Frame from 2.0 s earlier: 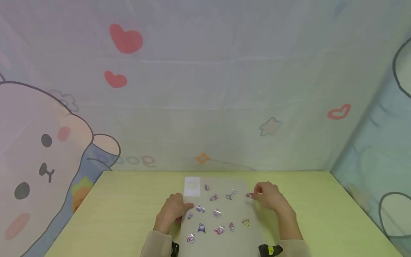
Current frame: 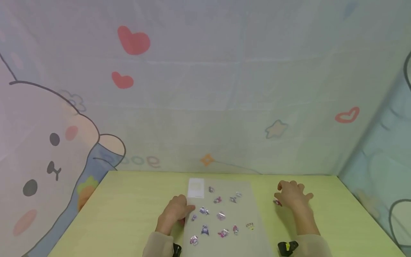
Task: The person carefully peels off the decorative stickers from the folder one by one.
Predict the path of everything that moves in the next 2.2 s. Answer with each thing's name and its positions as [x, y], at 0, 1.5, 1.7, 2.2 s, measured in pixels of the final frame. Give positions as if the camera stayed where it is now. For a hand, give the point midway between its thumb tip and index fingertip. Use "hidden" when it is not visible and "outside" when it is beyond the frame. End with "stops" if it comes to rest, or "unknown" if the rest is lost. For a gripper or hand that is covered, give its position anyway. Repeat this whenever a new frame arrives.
right hand: [277, 187] [247, 183] [246, 186] [244, 189]

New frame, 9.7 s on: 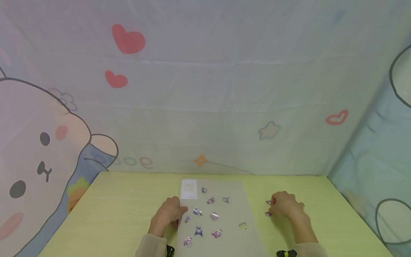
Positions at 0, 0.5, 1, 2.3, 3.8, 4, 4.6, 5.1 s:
large pink character sticker: [217, 233] [217, 233] [217, 233] [216, 234] [235, 215] [251, 209] [282, 211] [285, 213]
right hand: [273, 203] [258, 200] [237, 208] [225, 222] [244, 205] [259, 201] [291, 204] [290, 206]

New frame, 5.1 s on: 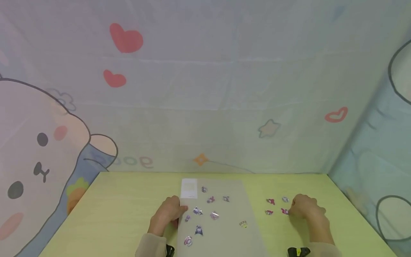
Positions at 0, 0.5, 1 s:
right hand: [291, 205] [290, 203] [280, 195]

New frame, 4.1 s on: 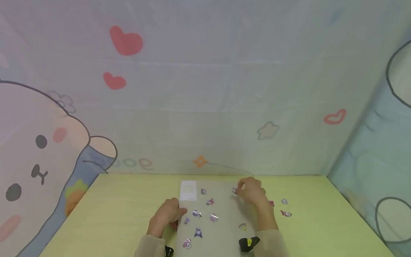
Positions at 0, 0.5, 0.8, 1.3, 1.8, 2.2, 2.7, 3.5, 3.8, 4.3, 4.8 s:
dark purple character sticker: [235, 191] [253, 192] [257, 199] [259, 202] stops
right hand: [241, 186] [256, 187] [261, 192] [265, 195] [261, 187] [248, 186] [230, 194] [219, 207] stops

